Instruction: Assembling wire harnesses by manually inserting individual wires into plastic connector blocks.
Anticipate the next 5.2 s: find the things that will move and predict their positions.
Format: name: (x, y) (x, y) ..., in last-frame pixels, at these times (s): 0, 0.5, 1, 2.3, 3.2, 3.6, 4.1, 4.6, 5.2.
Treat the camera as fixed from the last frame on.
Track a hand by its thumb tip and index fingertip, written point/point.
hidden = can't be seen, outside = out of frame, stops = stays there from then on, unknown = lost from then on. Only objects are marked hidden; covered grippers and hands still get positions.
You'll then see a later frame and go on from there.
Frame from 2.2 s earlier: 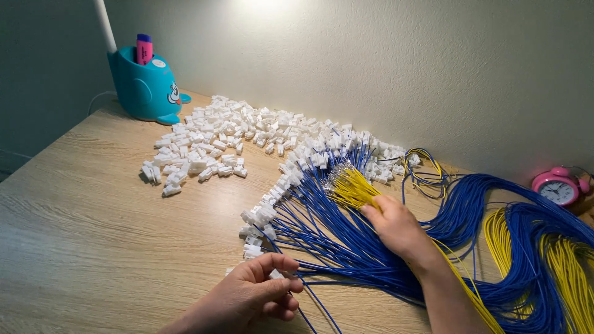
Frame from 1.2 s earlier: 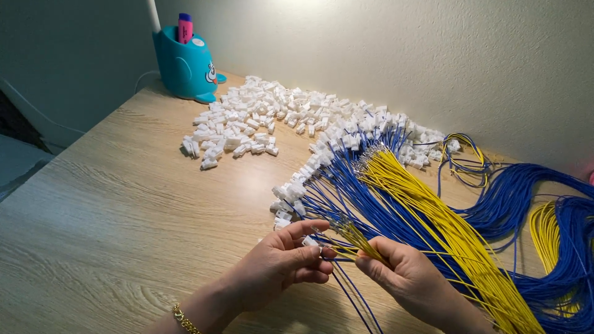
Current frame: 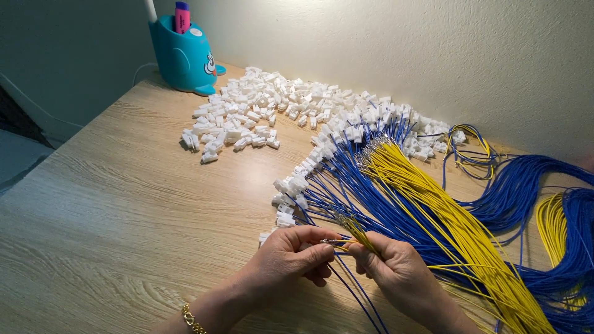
small bunch of yellow wires: (362, 238) (359, 235) (355, 244) (365, 211) (356, 211) (347, 200) (356, 201) (358, 202) (360, 205)
white connector with blue wire: (309, 247) (310, 246) (310, 248) (328, 230) hidden hidden hidden hidden hidden
left hand: (333, 248)/(342, 242) (334, 247)/(331, 243) (336, 249)/(332, 246) (355, 224)/(351, 230) (340, 216)/(339, 217) (332, 210)/(333, 212) stops
right hand: (352, 250)/(355, 266) (351, 248)/(349, 252) (344, 254)/(348, 257) (357, 223)/(348, 230) (352, 224)/(347, 231) (346, 213)/(343, 224) (348, 210)/(338, 216) (349, 211)/(349, 224) (346, 216)/(349, 221)

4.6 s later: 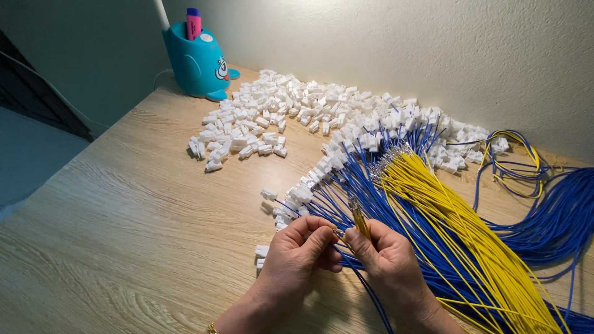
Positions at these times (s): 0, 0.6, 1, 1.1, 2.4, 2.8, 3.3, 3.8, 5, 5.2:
small bunch of yellow wires: (360, 223) (364, 225) (360, 225) (360, 224) (369, 233) (377, 225) (380, 224) (373, 232) (368, 238) (366, 232)
white connector with blue wire: hidden hidden (312, 234) (312, 234) (311, 237) (311, 238) (318, 227) (328, 233) (335, 242) (338, 242)
left hand: (333, 230)/(334, 233) (333, 230)/(332, 235) (335, 231)/(335, 230) (335, 231)/(334, 231) (333, 233)/(333, 235) (333, 231)/(334, 238) (322, 226)/(325, 214) (321, 224)/(327, 227) (333, 238)/(332, 239) (334, 237)/(333, 236)
right hand: (349, 232)/(349, 246) (347, 237)/(351, 242) (349, 236)/(346, 244) (348, 237)/(345, 244) (346, 247)/(354, 250) (357, 233)/(362, 239) (355, 236)/(362, 242) (350, 244)/(359, 253) (343, 246)/(352, 256) (347, 244)/(348, 253)

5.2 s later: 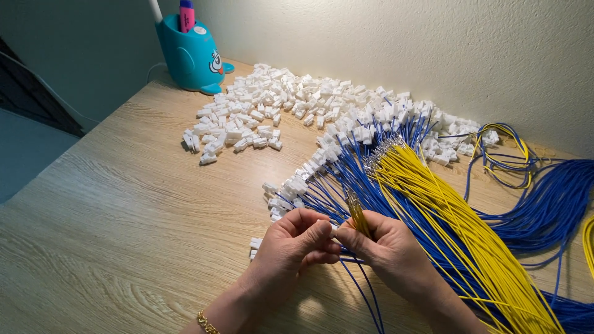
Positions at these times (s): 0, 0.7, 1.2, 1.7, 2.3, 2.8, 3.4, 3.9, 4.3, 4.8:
small bunch of yellow wires: (359, 221) (375, 206) (333, 235) (338, 222) (361, 219) (364, 223) (364, 216) (365, 211) (365, 208) (375, 215)
white connector with blue wire: (332, 230) (338, 263) (303, 295) stops
white connector with blue wire: hidden hidden (259, 262) (287, 241) (320, 216) (328, 232) (322, 225) (318, 220) (314, 216) (331, 215)
left hand: (328, 225)/(327, 225) (335, 253)/(332, 256) (263, 214)/(271, 198) unknown
right hand: (340, 232)/(342, 242) (359, 223)/(348, 232) (321, 247)/(330, 268) (336, 235)/(336, 239) (342, 227)/(346, 233) (339, 231)/(348, 235) (256, 220)/(268, 231) (162, 254)/(173, 252) (341, 220)/(339, 224) (354, 223)/(360, 237)

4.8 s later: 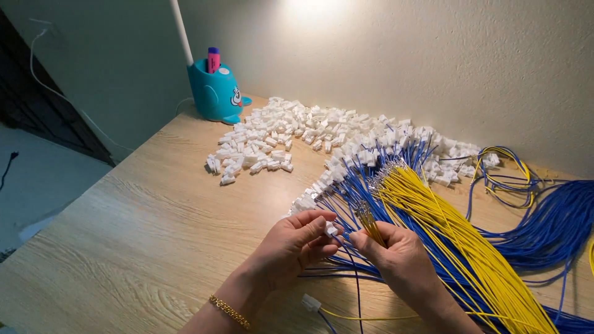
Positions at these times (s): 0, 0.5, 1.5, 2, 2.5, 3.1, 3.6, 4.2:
small bunch of yellow wires: (372, 230) (372, 233) (367, 232) (364, 233) (365, 233) (382, 215) (351, 237) (342, 248)
white connector with blue wire: (330, 229) (329, 228) (336, 235) (335, 234) (337, 238) (320, 254) (307, 304) (307, 304)
left hand: (325, 222)/(334, 218) (322, 224)/(328, 216) (328, 230)/(331, 224) (331, 232)/(333, 227) (333, 234)/(337, 226) (323, 257)/(331, 249) (280, 288)/(280, 283) (273, 287)/(270, 277)
right hand: (352, 237)/(358, 251) (351, 237)/(363, 254) (349, 239)/(366, 254) (349, 241)/(362, 256) (347, 240)/(355, 253) (368, 225)/(356, 230) (342, 244)/(349, 255) (332, 259)/(339, 266)

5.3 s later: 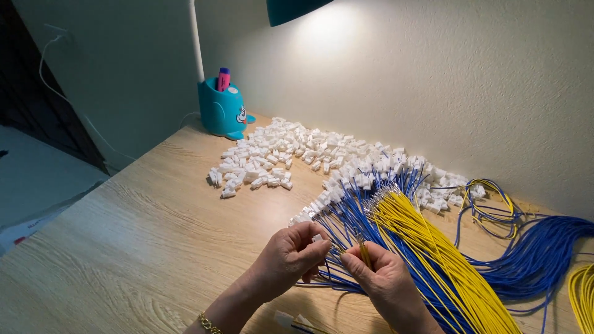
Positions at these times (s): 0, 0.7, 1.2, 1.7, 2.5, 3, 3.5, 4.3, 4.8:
small bunch of yellow wires: (365, 255) (372, 248) (373, 251) (370, 248) (368, 253) (363, 255) (366, 256) (359, 252) (367, 242)
white connector with blue wire: (317, 240) (327, 245) (329, 244) (328, 246) (332, 249) (337, 256) (335, 256) (335, 255) (297, 314)
left hand: (330, 242)/(327, 249) (323, 236)/(332, 249) (325, 237)/(328, 240) (325, 238)/(329, 245) (329, 242)/(327, 247) (332, 251)/(330, 252) (334, 253)/(331, 253) (331, 250)/(330, 250) (302, 306)/(300, 305)
right hand: (344, 258)/(344, 265) (352, 251)/(353, 258) (352, 251)/(357, 264) (351, 250)/(358, 267) (350, 252)/(363, 275) (346, 255)/(364, 277) (347, 255)/(369, 277) (344, 256)/(354, 274) (356, 248)/(346, 254)

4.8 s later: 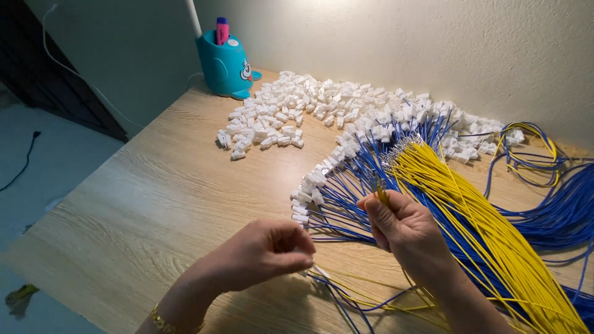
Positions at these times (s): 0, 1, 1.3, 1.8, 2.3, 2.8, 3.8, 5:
small bunch of yellow wires: (381, 197) (360, 208) (370, 211) (381, 208) (378, 213) (377, 214) (369, 203) (349, 216)
white connector with blue wire: hidden (327, 201) (333, 210) (327, 202) (332, 207) (339, 213) (325, 229) (293, 304)
left hand: (312, 263)/(311, 261) (333, 198)/(337, 199) (336, 202)/(335, 209) (322, 193)/(330, 200) (328, 197)/(332, 207) (335, 205)/(335, 213) (326, 228)/(325, 232) (337, 208)/(338, 209)
right hand: (369, 203)/(358, 210) (351, 214)/(358, 228) (351, 217)/(351, 216) (358, 211)/(359, 218) (355, 213)/(357, 222) (353, 215)/(356, 227) (359, 213)/(350, 219) (346, 220)/(348, 230)

